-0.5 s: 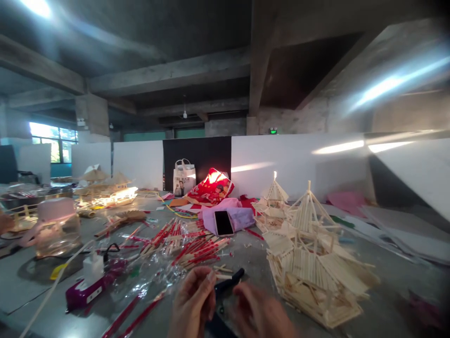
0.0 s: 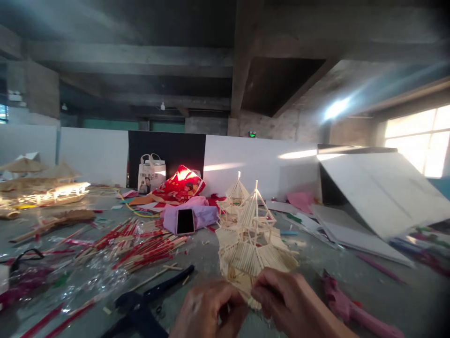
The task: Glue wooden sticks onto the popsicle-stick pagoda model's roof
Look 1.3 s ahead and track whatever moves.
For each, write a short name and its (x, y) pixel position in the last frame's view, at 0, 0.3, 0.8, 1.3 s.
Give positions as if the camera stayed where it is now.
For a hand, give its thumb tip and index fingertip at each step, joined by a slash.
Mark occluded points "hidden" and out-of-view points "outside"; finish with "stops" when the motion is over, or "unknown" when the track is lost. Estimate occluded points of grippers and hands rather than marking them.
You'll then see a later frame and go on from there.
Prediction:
short wooden stick: (249, 300) (250, 234) (252, 220) (254, 218)
left hand: (239, 307)/(244, 321) (250, 236)/(246, 243) (250, 220)/(250, 222) (251, 218)/(251, 222)
right hand: (257, 292)/(262, 310) (273, 246)/(270, 236) (261, 229)/(258, 212) (261, 226)/(255, 222)

